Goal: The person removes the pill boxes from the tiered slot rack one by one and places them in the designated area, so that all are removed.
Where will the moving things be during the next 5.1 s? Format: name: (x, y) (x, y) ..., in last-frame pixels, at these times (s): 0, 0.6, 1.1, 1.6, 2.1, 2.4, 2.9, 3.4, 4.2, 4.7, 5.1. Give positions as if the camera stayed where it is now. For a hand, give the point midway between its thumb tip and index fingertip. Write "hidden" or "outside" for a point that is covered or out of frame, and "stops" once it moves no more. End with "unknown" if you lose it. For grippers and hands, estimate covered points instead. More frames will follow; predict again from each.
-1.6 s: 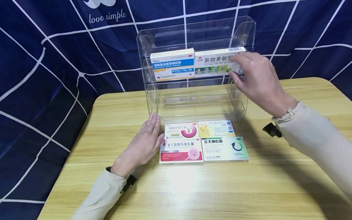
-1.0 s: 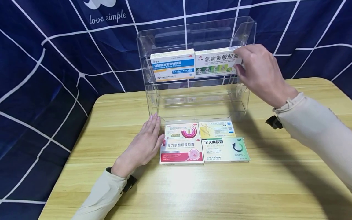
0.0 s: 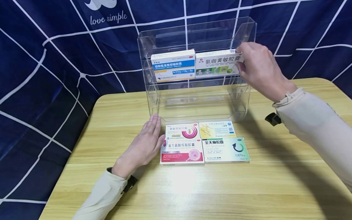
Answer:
white and green pill box: (220, 63) (220, 62) (223, 55) (229, 49) (233, 54) (234, 65) (235, 84) (230, 100) (226, 113) (228, 118) (229, 121)
right hand: (246, 57) (250, 51) (255, 45) (264, 36) (269, 44) (271, 54) (272, 78) (264, 96) (259, 110) (259, 114) (260, 116)

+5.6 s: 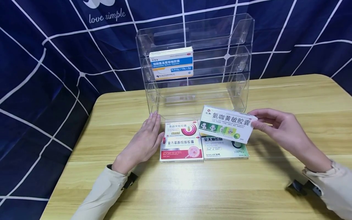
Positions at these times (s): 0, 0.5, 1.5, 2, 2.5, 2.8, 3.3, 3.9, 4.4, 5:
white and green pill box: (227, 124) (223, 139) (228, 167) (231, 174) (234, 174) (233, 173) stops
right hand: (257, 120) (251, 131) (253, 152) (255, 158) (257, 160) (256, 157) (254, 158) (244, 168) (238, 138) (227, 102)

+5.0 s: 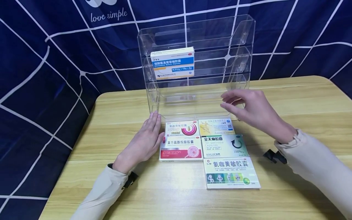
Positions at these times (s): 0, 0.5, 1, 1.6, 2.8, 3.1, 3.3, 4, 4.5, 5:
white, blue and orange pill box: (173, 64) (173, 64) (173, 64) (173, 64) (173, 64) (173, 64) (173, 64) (172, 63) (171, 63) (175, 55)
right hand: (228, 102) (226, 84) (221, 73) (216, 65) (203, 59) (201, 58) (198, 58) (196, 58) (195, 58) (199, 51)

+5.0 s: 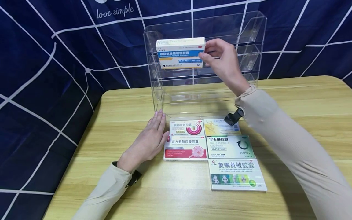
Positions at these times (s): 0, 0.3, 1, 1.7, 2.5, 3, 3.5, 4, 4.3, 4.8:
white, blue and orange pill box: (180, 53) (184, 53) (192, 74) (198, 97) (197, 119) (194, 135) (189, 156) (188, 182) stops
right hand: (206, 49) (210, 51) (221, 71) (227, 95) (225, 119) (223, 132) (218, 152) (213, 174) (213, 167) (210, 176)

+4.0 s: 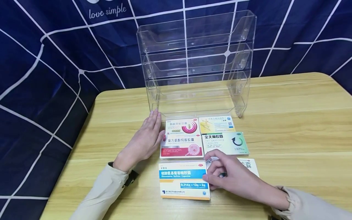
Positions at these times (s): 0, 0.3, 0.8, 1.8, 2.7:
right hand: (208, 170) (208, 163) (205, 173) (197, 199) (232, 181)

